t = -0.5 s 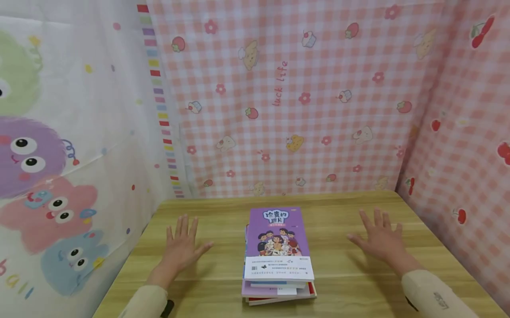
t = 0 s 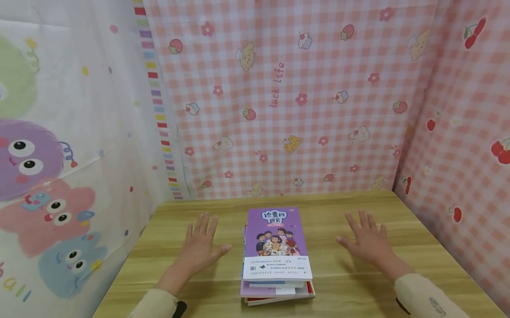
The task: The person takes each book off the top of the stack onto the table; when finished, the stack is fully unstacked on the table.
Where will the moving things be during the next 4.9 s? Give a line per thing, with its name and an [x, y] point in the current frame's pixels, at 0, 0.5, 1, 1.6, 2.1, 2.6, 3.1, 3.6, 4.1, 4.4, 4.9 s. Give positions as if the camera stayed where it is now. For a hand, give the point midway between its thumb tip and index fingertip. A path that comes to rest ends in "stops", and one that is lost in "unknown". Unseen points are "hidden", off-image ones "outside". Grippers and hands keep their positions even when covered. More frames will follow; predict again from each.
purple book with cartoon children: [275, 242] [275, 242] [275, 242] [276, 242] [275, 240] [261, 241] [259, 241] [257, 241] [228, 224] [200, 218] [185, 225]
left hand: [225, 228] [269, 245] [275, 247] [254, 241] [251, 244] [236, 243] [234, 246] [231, 244] [204, 231] [181, 224] [166, 227]
right hand: [336, 222] [327, 225] [320, 229] [316, 233] [316, 237] [308, 256] [304, 248] [299, 250] [299, 249] unknown

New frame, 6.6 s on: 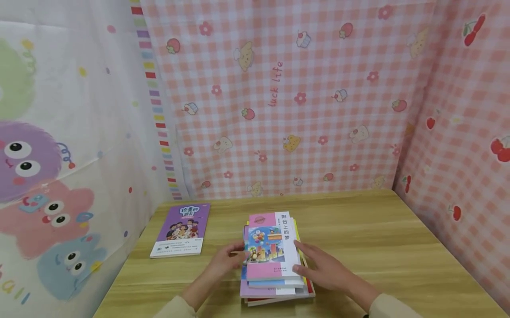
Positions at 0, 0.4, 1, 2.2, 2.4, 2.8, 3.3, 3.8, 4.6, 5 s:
pink book with white title strip: [271, 244] [271, 245] [273, 244] [257, 243] [254, 244] [251, 243] [227, 221] [209, 209] [223, 219] [223, 221]
left hand: [248, 245] [252, 251] [252, 256] [238, 249] [234, 247] [230, 246] [209, 230] [194, 217] [210, 221] [212, 222]
right hand: [292, 249] [304, 252] [303, 269] stops

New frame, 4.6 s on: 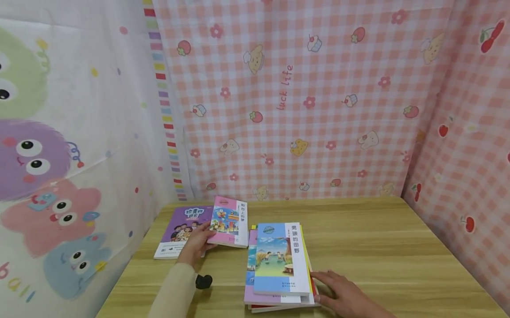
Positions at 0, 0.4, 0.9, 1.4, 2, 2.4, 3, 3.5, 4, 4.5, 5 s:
blue book with field picture: [280, 257] [280, 257] [280, 257] [280, 257] [280, 257] [280, 257] [280, 257] [281, 259] [275, 258] [272, 257] [263, 259]
left hand: [215, 224] [216, 225] [214, 223] [212, 218] [214, 217] [228, 226] [247, 247] [252, 252] [247, 251] [249, 254] [240, 256]

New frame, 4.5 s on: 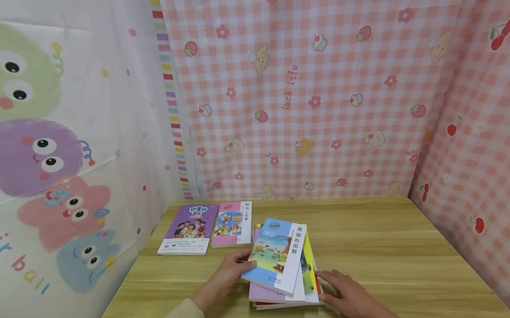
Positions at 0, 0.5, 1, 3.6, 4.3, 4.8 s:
blue book with field picture: [277, 254] [268, 256] [248, 259] hidden [168, 279] [168, 279]
left hand: [254, 252] [245, 254] [226, 254] unknown

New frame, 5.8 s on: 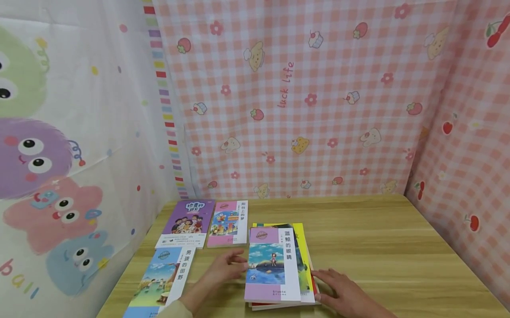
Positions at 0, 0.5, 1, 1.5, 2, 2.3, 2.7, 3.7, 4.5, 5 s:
lilac book with whale picture: [273, 262] [272, 262] [272, 262] [271, 263] [262, 264] [252, 266] [240, 269] [216, 280] stops
left hand: [245, 254] [250, 255] [252, 256] [251, 256] [244, 256] [235, 255] [222, 256] [199, 269] [208, 261] [222, 254]

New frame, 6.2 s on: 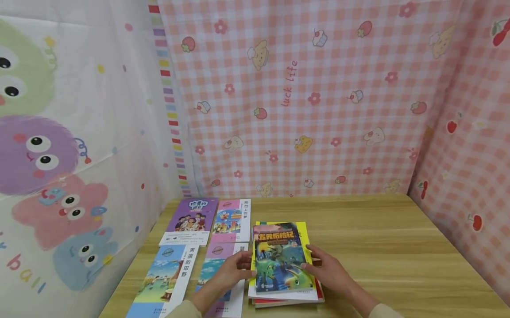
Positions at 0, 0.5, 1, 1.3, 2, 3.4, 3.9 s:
dark green adventure book with orange title: [281, 256] [283, 255] [285, 253] [288, 254] [294, 255] [340, 212] [332, 219]
right hand: [300, 250] [301, 250] [304, 249] [306, 251] [311, 255] [350, 215] [345, 218]

